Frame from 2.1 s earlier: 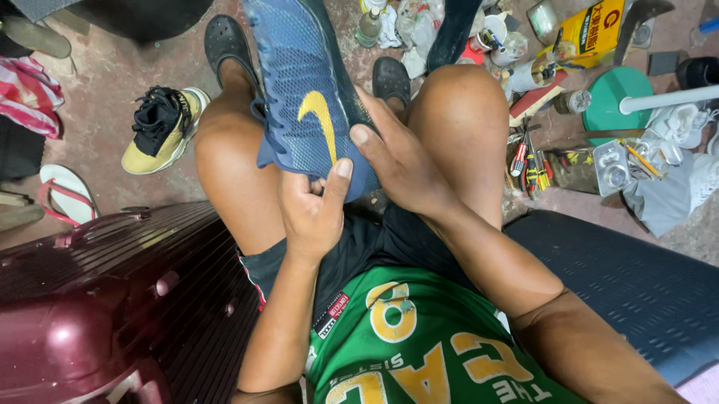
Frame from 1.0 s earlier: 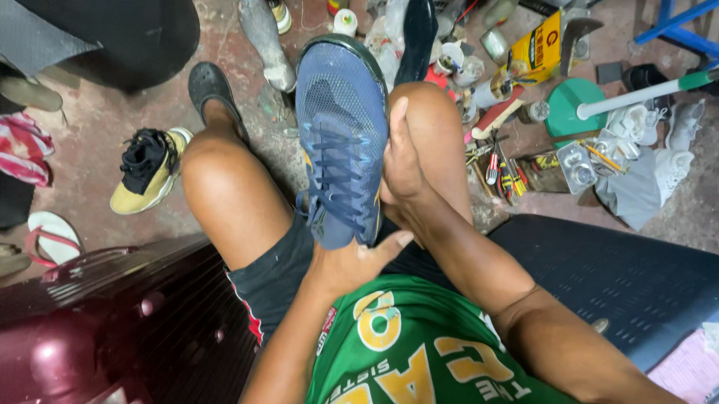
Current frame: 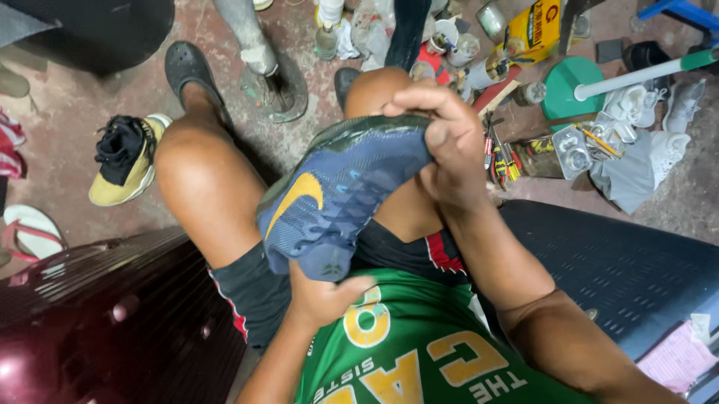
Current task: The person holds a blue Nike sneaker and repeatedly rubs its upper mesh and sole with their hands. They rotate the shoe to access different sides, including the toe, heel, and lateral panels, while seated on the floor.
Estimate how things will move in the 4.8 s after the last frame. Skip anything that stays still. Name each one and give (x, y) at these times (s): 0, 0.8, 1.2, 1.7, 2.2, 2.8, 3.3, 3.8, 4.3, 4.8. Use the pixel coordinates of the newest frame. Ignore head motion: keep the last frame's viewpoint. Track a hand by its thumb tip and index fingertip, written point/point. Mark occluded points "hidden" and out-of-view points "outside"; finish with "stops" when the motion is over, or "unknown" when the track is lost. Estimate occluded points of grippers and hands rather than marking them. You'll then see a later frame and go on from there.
blue Nike sneaker with yellow swoosh: (335, 189) (285, 201) (290, 208) (293, 181) (321, 199) (325, 201) (332, 211) (337, 218) (332, 226) (327, 231)
left hand: (356, 259)/(340, 213) (286, 226)/(296, 195) (305, 226)/(317, 198) (215, 232)/(246, 174) (192, 255)/(259, 180) (193, 239)/(285, 185) (196, 240)/(287, 187) (211, 248)/(301, 200) (214, 248)/(299, 201) (206, 239)/(294, 193)
right hand: (436, 128)/(400, 102) (361, 152)/(341, 134) (349, 170)/(338, 159) (449, 146)/(362, 49) (427, 79)/(327, 112) (427, 123)/(342, 101) (447, 150)/(363, 113) (435, 157)/(381, 124) (427, 166)/(371, 146) (420, 182)/(369, 162)

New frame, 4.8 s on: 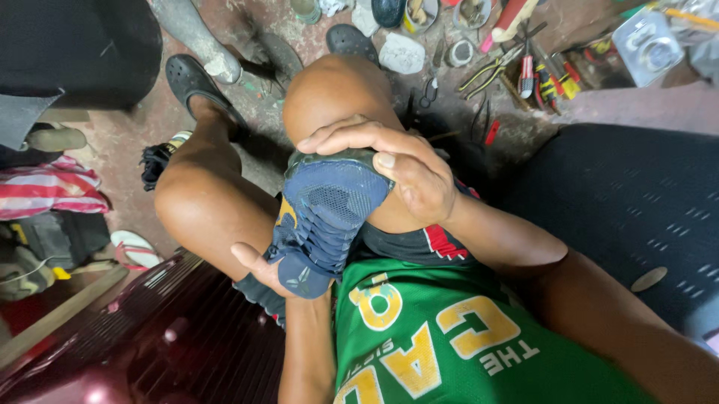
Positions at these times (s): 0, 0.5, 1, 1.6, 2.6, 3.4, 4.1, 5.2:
blue Nike sneaker with yellow swoosh: (325, 220) (323, 220) (319, 219) (319, 218) (329, 209) (321, 210) (306, 218) (331, 218)
left hand: (232, 245)/(301, 181) (232, 239)/(298, 179) (231, 233)/(294, 179) (230, 233)/(297, 181) (239, 234)/(306, 175) (219, 245)/(293, 184) (223, 280)/(266, 203) (321, 274)/(327, 199)
right hand: (384, 158)/(326, 150) (371, 163)/(322, 157) (359, 160)/(311, 151) (363, 160)/(306, 143) (388, 156)/(306, 119) (387, 130)/(316, 133) (362, 154)/(314, 155) (347, 186)/(342, 174)

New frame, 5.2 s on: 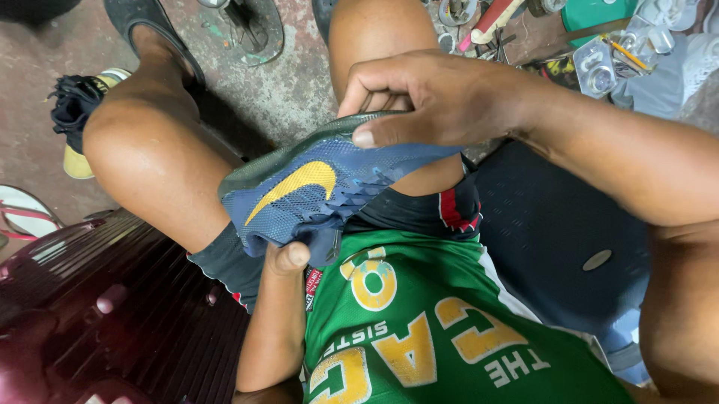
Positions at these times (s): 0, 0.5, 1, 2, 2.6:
blue Nike sneaker with yellow swoosh: (326, 182) (315, 204) (282, 204) (267, 192) (236, 178)
left hand: (306, 245)/(314, 164) (348, 280)/(349, 195) (306, 281)/(303, 186) (289, 240)/(291, 195) (269, 226)/(256, 165)
right hand: (362, 141)/(348, 131) (355, 146)/(335, 142) (326, 156)/(291, 148) (306, 166)/(271, 163) (303, 156)/(257, 133)

